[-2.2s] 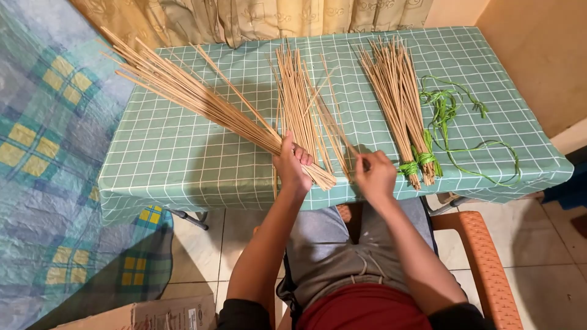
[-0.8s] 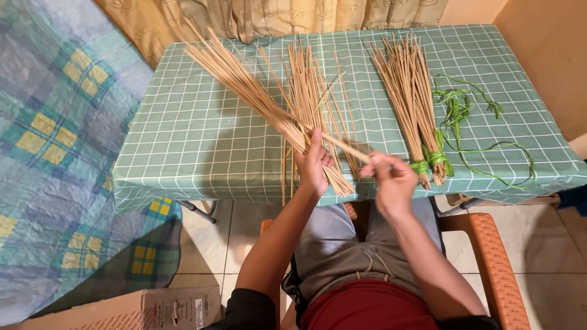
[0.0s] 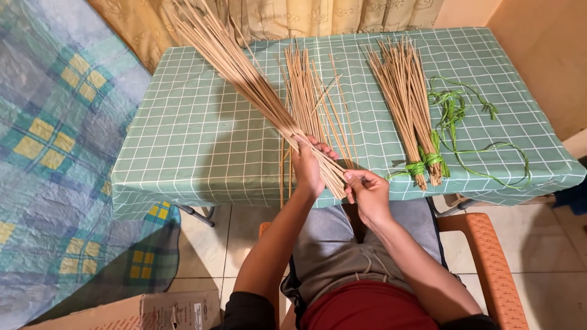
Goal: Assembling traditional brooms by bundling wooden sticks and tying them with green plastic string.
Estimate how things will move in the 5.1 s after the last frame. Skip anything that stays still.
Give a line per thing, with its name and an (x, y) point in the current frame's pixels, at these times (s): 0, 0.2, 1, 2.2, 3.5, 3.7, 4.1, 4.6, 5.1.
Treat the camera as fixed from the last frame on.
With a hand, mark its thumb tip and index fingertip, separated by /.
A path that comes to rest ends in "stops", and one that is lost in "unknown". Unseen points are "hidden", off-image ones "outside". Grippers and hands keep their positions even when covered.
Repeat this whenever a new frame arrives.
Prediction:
large bundle of wooden sticks: (263, 99) (264, 99) (259, 116) (225, 101) (233, 100) (231, 98) (251, 119) (228, 104) (235, 101)
thin wooden stick: hidden hidden (343, 132) hidden (268, 138) hidden hidden hidden hidden
thin wooden stick: hidden hidden hidden hidden (343, 108) (343, 108) (343, 108) (346, 106) (389, 100)
left hand: (295, 135)/(316, 142) (287, 136)/(313, 139) (320, 134)/(317, 144) (307, 136)/(303, 153) (314, 134)/(310, 142) (307, 129)/(308, 142) (327, 139)/(320, 148) (315, 137)/(308, 146) (295, 132)/(309, 146)
right hand: (345, 174)/(344, 172) (344, 175)/(344, 174) (395, 176)/(360, 165) (366, 156)/(369, 157) (333, 176)/(332, 177) (333, 175)/(333, 173) (377, 167)/(354, 165) (364, 158)/(371, 156) (394, 148)/(394, 149)

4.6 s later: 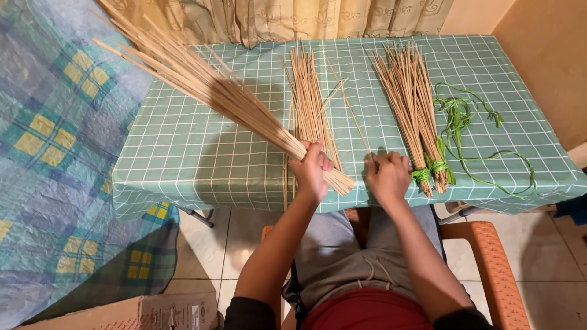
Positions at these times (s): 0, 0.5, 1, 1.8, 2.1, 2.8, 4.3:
thin wooden stick: (351, 110) (396, 106) hidden hidden hidden hidden hidden
thin wooden stick: hidden hidden hidden hidden (339, 121) (411, 85) hidden
left hand: (320, 141)/(313, 150) (301, 135)/(314, 150) (317, 137)/(312, 147) (308, 135)/(307, 151) (307, 135)/(305, 150) (311, 133)/(309, 147) (315, 137)/(305, 146)
right hand: (368, 163)/(375, 161) (399, 154)/(399, 155) (346, 178)/(342, 174) (345, 179)/(343, 162) (361, 169)/(362, 151) (407, 153)/(407, 147) (383, 165)/(383, 155)

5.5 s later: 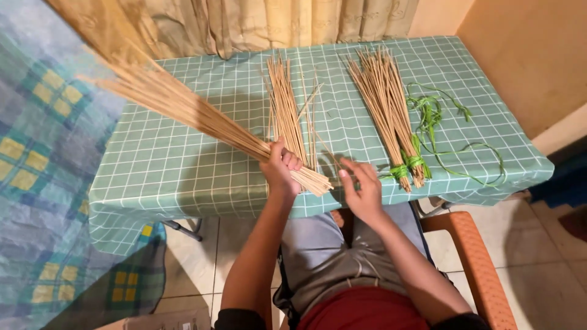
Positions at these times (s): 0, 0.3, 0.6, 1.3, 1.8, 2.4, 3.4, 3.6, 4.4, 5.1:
large bundle of wooden sticks: (211, 119) (200, 116) (200, 115) (207, 115) (211, 118) (218, 118) (226, 105) (222, 110) (188, 116) (191, 122)
thin wooden stick: (318, 138) (318, 138) (368, 123) hidden hidden hidden hidden hidden hidden hidden
thin wooden stick: hidden hidden (327, 122) (327, 122) (327, 122) (340, 125) (294, 153) (291, 156) hidden hidden
thin wooden stick: (306, 115) (306, 115) (306, 115) (306, 115) (306, 115) (306, 115) (306, 115) (306, 115) (306, 115) (347, 108)
left hand: (281, 138)/(277, 149) (282, 141)/(277, 152) (285, 141)/(279, 151) (293, 140)/(287, 148) (285, 143)/(276, 152) (292, 147)/(280, 155) (293, 137)/(300, 151) (301, 142)/(300, 153) (281, 138)/(282, 155) (282, 139)/(279, 159)
right hand: (343, 171)/(341, 162) (347, 175)/(354, 156) (367, 167)/(378, 148) (328, 190)/(321, 187) (333, 185)/(338, 175) (360, 175)/(357, 164) (344, 181)/(339, 179) (336, 184)/(334, 183) (316, 168)/(328, 164) (366, 155)/(364, 155)

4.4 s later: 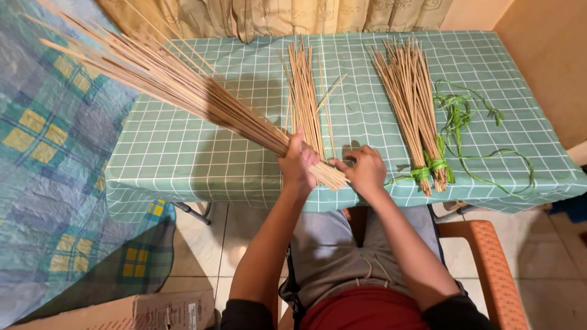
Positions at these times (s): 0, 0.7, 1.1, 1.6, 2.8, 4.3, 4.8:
large bundle of wooden sticks: (206, 101) (209, 108) (228, 116) (208, 118) (245, 127) (275, 91) (269, 95)
thin wooden stick: (328, 110) (374, 102) (328, 134) hidden hidden hidden hidden
left hand: (300, 129)/(301, 147) (301, 131)/(296, 150) (271, 132)/(298, 130) (293, 129)/(303, 149) (315, 139)/(313, 157) (346, 149)/(337, 170) (360, 156)/(356, 162)
right hand: (333, 162)/(346, 158) (386, 152)/(385, 152) (370, 154)/(365, 152) (353, 165)/(349, 163) (389, 166)/(368, 155) (344, 201)/(344, 192) (360, 192)/(357, 173)

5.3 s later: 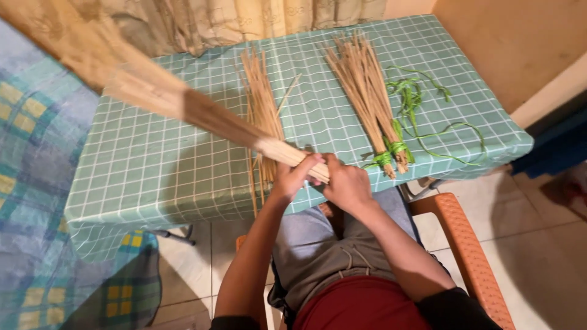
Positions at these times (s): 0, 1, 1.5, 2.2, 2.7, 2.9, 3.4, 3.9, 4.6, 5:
large bundle of wooden sticks: (216, 117) (209, 133) (200, 153) (214, 150) (200, 158) (204, 153) (229, 133) (225, 147) (230, 155) (233, 152)
green plastic string: (442, 132) (448, 123) (322, 119) (325, 138) (358, 134) (358, 154) (321, 175) (353, 172) (304, 184) (301, 182)
left hand: (321, 155)/(317, 159) (304, 155)/(309, 157) (311, 156)/(317, 160) (297, 151)/(304, 155) (265, 144)/(274, 142) (276, 148)/(283, 146) (315, 170)/(320, 170) (287, 153)/(295, 158) (274, 142)/(282, 143) (271, 141)/(280, 143)
right hand: (329, 182)/(326, 160) (415, 112)/(413, 112) (331, 140)/(323, 139) (354, 132)/(342, 127) (419, 125)/(403, 126) (419, 133)/(399, 129) (300, 153)/(292, 154) (362, 109)/(338, 113) (303, 181)/(299, 178) (305, 185)/(301, 184)

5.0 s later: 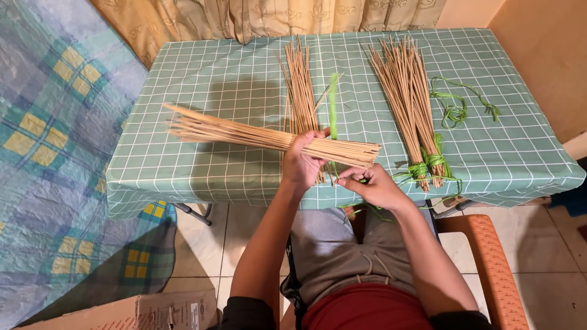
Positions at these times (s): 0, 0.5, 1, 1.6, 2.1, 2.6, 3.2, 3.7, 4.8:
large bundle of wooden sticks: (272, 139) (257, 142) (272, 141) (236, 138) (212, 154) (245, 164) (227, 150) (236, 149) (253, 135)
green plastic string: (338, 179) (334, 184) (362, 156) (351, 158) (341, 151) (356, 152) (351, 154) (337, 142) (335, 157)
left hand: (310, 134)/(319, 137) (309, 133)/(316, 135) (334, 150)/(342, 152) (332, 149)/(339, 150) (326, 143)/(329, 145) (334, 139)/(340, 138) (341, 149)/(342, 146) (322, 136)/(325, 132) (322, 141)/(327, 140)
right hand: (339, 183)/(335, 181) (338, 196)/(334, 193) (381, 131)/(372, 126) (364, 147)/(362, 149) (358, 176)/(351, 176) (371, 197)/(355, 193) (358, 193)/(356, 191) (355, 200)/(357, 205) (347, 214)/(346, 212)

